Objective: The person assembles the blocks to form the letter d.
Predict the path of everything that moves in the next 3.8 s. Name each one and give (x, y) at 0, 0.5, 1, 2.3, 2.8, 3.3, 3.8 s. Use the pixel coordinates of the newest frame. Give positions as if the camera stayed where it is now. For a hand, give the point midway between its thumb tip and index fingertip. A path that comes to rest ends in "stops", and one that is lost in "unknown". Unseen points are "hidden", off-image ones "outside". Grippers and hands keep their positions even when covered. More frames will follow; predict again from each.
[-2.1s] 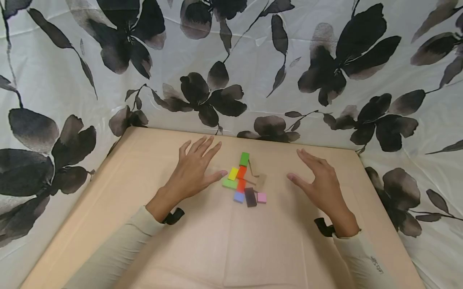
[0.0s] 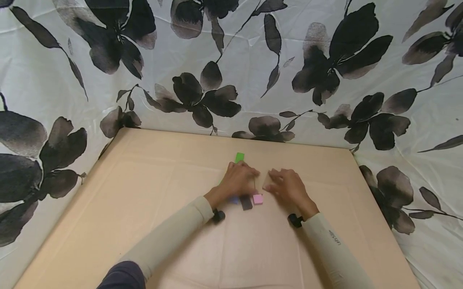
pink square block: (258, 199) (260, 206) (262, 219) (266, 235) stops
long plain wooden block: (258, 184) (260, 191) (263, 203) (266, 218) stops
long plain wooden block: (267, 182) (268, 179) (266, 180) (264, 192) stops
left hand: (258, 183) (258, 191) (262, 204) (265, 217) stops
right hand: (268, 179) (269, 177) (267, 178) (266, 190) (250, 181) (248, 181) (248, 175)

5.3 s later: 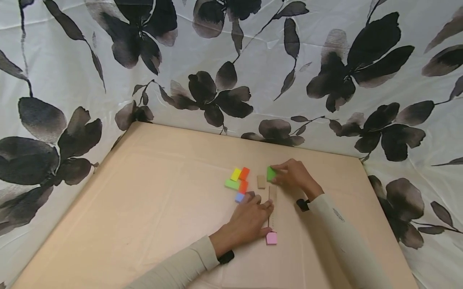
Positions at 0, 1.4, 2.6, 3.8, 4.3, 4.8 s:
dark brown block: hidden hidden (253, 183) (271, 166) (277, 165) (277, 167)
right hand: (271, 173) (253, 183) (250, 179) (270, 163) (277, 162) (277, 170)

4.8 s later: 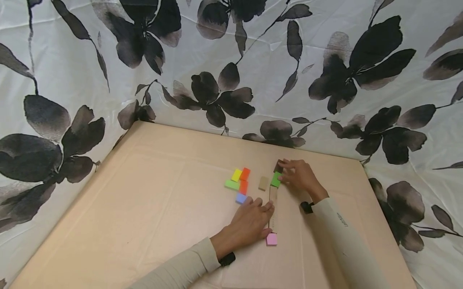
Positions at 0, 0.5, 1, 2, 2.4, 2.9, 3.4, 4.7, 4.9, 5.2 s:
right hand: (279, 170) (278, 170) (275, 170) (271, 181) (275, 166) (273, 163) (274, 164) (275, 168) (274, 179) (275, 192)

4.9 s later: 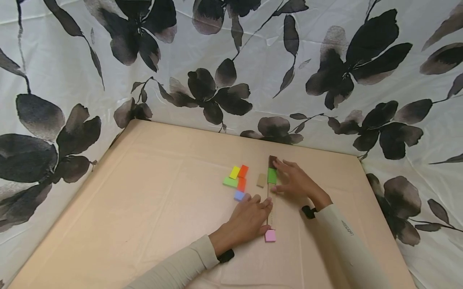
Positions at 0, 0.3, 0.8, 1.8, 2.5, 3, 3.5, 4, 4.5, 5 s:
left hand: (271, 217) (271, 217) (272, 216) (267, 184) (272, 158) (273, 161) (272, 161) (272, 161) (271, 159) (260, 173)
right hand: (273, 175) (273, 188) (273, 191) (272, 197) (273, 197) unknown

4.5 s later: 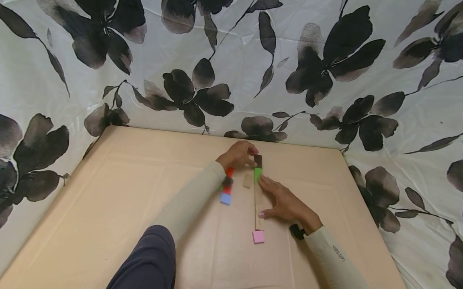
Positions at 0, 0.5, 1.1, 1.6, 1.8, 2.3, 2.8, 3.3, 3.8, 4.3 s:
left hand: (255, 159) (245, 174) (248, 183) (245, 185) (245, 185) (244, 184) (245, 184) (243, 181) (231, 172) (231, 173)

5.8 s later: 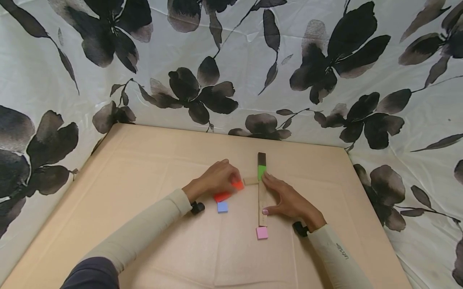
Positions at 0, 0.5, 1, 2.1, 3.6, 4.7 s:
left hand: (236, 186) (237, 185) (245, 179) (238, 183) (224, 174) (222, 193)

